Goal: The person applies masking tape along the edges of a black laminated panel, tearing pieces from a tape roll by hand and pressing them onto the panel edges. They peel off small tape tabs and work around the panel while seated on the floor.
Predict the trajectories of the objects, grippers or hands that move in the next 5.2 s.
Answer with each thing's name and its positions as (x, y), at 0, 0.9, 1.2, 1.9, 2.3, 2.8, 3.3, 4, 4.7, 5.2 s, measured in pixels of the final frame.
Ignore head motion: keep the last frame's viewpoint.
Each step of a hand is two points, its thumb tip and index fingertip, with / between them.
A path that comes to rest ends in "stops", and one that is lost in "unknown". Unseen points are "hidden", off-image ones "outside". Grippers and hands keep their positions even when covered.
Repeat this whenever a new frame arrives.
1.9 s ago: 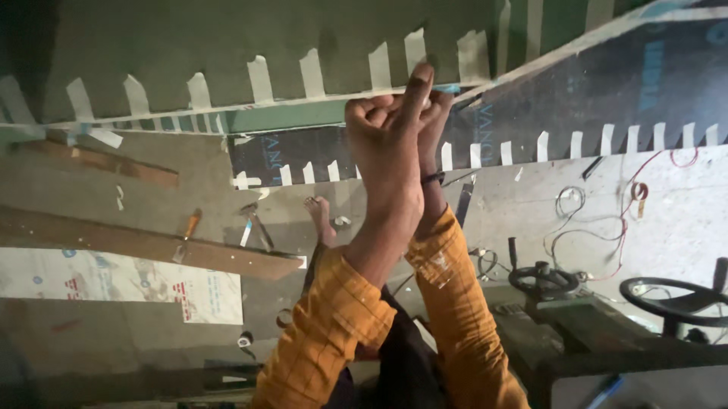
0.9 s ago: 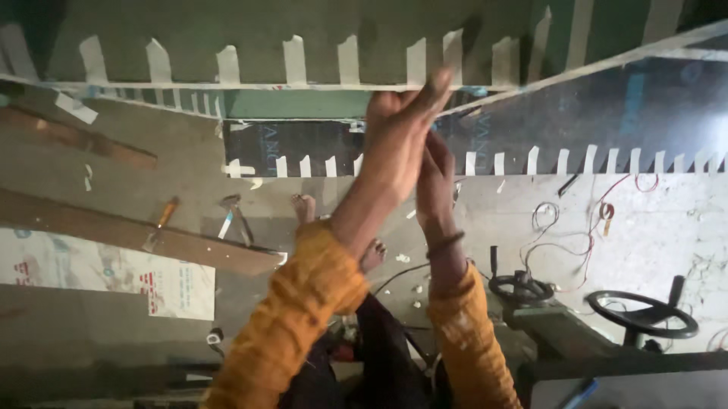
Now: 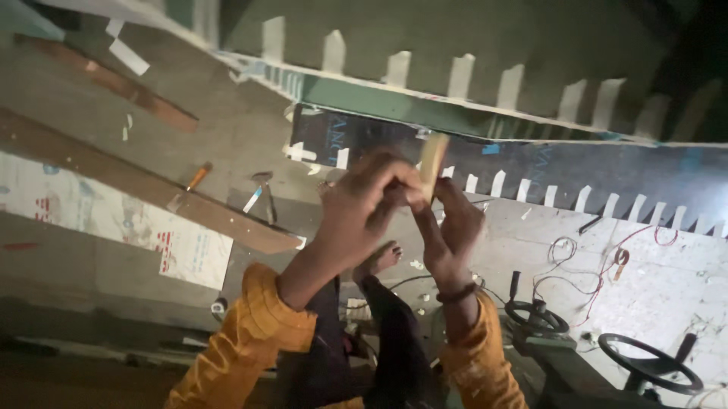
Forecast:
masking tape roll: (431, 166) hidden hidden hidden hidden hidden hidden hidden (371, 140) (497, 341)
left hand: (412, 188)/(409, 179) (245, 72)/(218, 51) (251, 67)/(229, 40) (271, 74)/(247, 17) (281, 64)/outside (246, 98)/(256, 76) (246, 82)/(266, 71) (245, 43)/(250, 73) (252, 25)/(260, 3) (309, 59)/(294, 0)
right hand: (414, 197)/(417, 187) (279, 97)/(273, 103) (278, 88)/(275, 101) (279, 95)/(270, 114) (268, 108)/(278, 125) (268, 83)/(279, 77) (297, 88)/(301, 79) (300, 75)/(305, 82) (382, 114)/(368, 109) (500, 305)/(493, 314)

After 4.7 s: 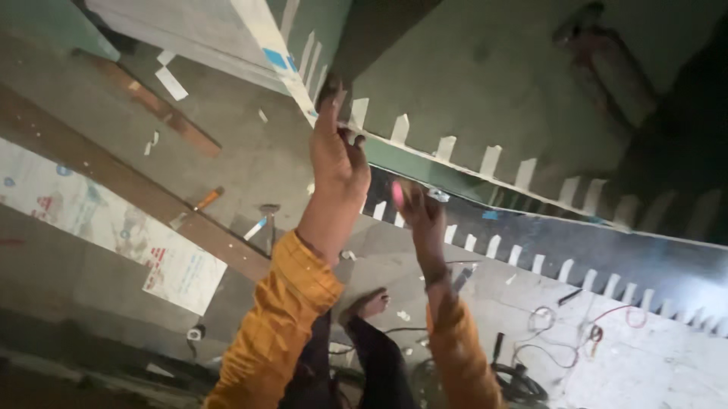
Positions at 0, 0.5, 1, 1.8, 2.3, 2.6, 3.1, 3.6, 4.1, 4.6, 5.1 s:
masking tape roll: (399, 195) (486, 397) outside (509, 394) (490, 402) (490, 386) (522, 389) (568, 361) (488, 278) (368, 233) (370, 164)
left hand: (330, 98)/(336, 82) (376, 131)/(377, 92) (365, 102)/(372, 99) (369, 131)/(372, 120) (307, 142)/(309, 111) (310, 141)/(307, 111) (327, 121)/(319, 120) (318, 113)/(309, 112) (322, 145)/(304, 113) (336, 221)/(339, 216) (292, 64)/(295, 71)
right hand: (412, 176)/(400, 170) (492, 360)/(484, 369) (518, 406)/(535, 394) (523, 393)/(501, 395) (505, 395)/(481, 399) (495, 378)/(483, 374) (533, 387)/(510, 389) (558, 355)/(551, 354) (454, 295)/(458, 292) (349, 270)/(362, 257) (331, 157)/(349, 162)

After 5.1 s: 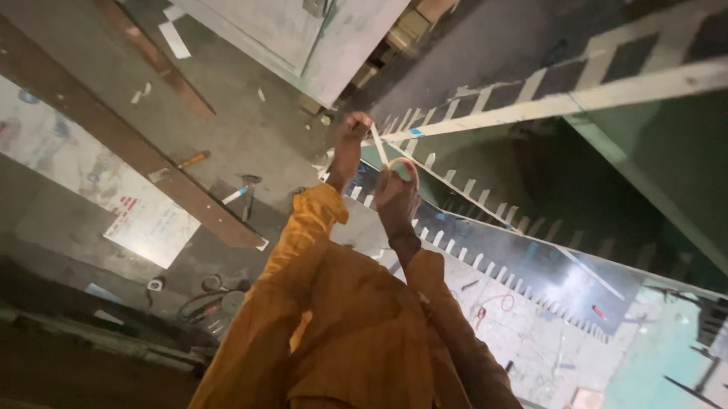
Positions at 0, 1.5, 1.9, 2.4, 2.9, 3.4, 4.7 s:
masking tape roll: (402, 176) (434, 196) (415, 221) (455, 286) (501, 269) (509, 261) (482, 264)
left hand: (374, 110)/(373, 112) (407, 151)/(387, 112) (410, 150)/(392, 114) (381, 145)/(381, 128) (400, 151)/(380, 118) (495, 260)/(500, 252) (534, 251)/(538, 252)
right hand: (381, 167)/(386, 171) (405, 162)/(402, 165) (426, 191)/(421, 189) (474, 270)/(451, 270) (499, 260)/(486, 256) (493, 268)/(490, 265) (505, 253)/(492, 250)

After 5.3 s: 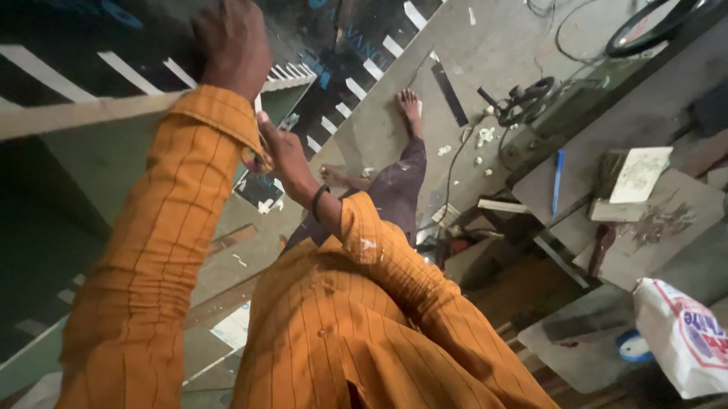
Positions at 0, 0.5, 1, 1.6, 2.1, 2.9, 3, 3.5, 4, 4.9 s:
masking tape roll: (257, 153) (245, 166) (247, 168) (253, 167) (245, 169) (309, 184) (336, 178) (413, 183) (455, 142) (300, 212)
left hand: (260, 15)/outside (256, 38)/(249, 32) (256, 80)/(256, 71) (250, 86)/(248, 57) (249, 76)/(247, 39) (243, 48)/(244, 37) (249, 62)/(245, 54) (258, 90)/(248, 79) (353, 183)/(352, 164) (282, 228)/(281, 215)
right hand: (261, 106)/(245, 148) (247, 107)/(224, 128) (233, 120)/(229, 137) (250, 116)/(251, 153) (232, 132)/(235, 147) (307, 143)/(299, 163) (341, 138)/(330, 150) (421, 150)/(403, 170) (442, 123)/(435, 139) (312, 204)/(307, 200)

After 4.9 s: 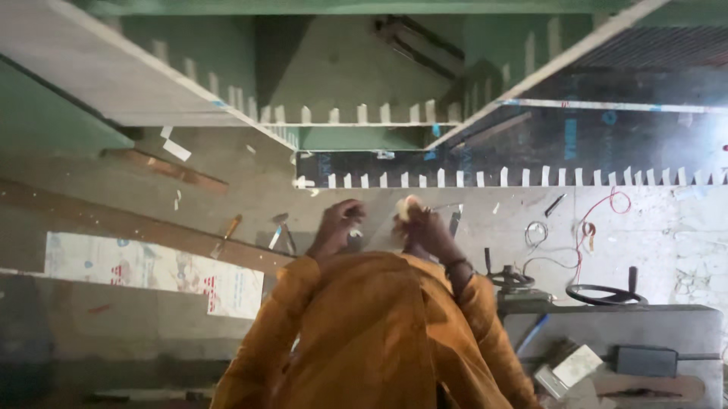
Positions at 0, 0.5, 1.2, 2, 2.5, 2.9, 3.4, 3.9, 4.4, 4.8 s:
masking tape roll: (407, 211) (362, 243) (453, 166) (437, 165) (427, 161) hidden hidden hidden hidden hidden
left hand: (366, 210)/(368, 202) (369, 228)/(367, 226) (346, 175)/(348, 164) (333, 153)/(345, 142) (310, 141)/(312, 144) (312, 139)/(294, 144) (306, 149)/(297, 146) (316, 160)/(302, 154) stops
right hand: (402, 215)/(398, 210) (364, 253)/(370, 242) (449, 166)/(465, 161) (424, 164)/(421, 161) (352, 140)/(357, 132) (354, 140)/(364, 137) (331, 133)/(337, 131) (317, 131)/(327, 129) (323, 133)/(333, 129) (338, 131)/(350, 127)

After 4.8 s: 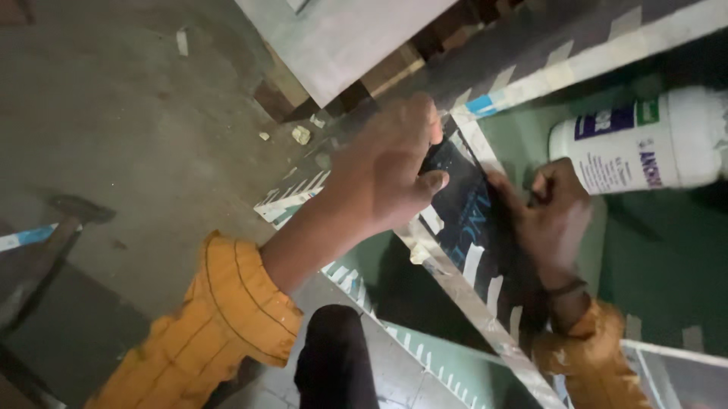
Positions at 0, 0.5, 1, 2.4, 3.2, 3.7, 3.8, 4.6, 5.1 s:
left hand: (443, 177)/(426, 136) (450, 179)/(428, 136) (439, 182)/(421, 138) (418, 190)/(392, 146) (397, 187)/(379, 142) (357, 167)/(341, 142) (349, 166)/(334, 142) (438, 215)/(439, 182) (518, 285)/(544, 263)
right hand: (489, 173)/(536, 188) (502, 194)/(549, 203) (510, 226)/(567, 235) (514, 249)/(569, 231) (545, 285)/(603, 280) (565, 324)/(600, 319) (566, 329)/(591, 326) unknown

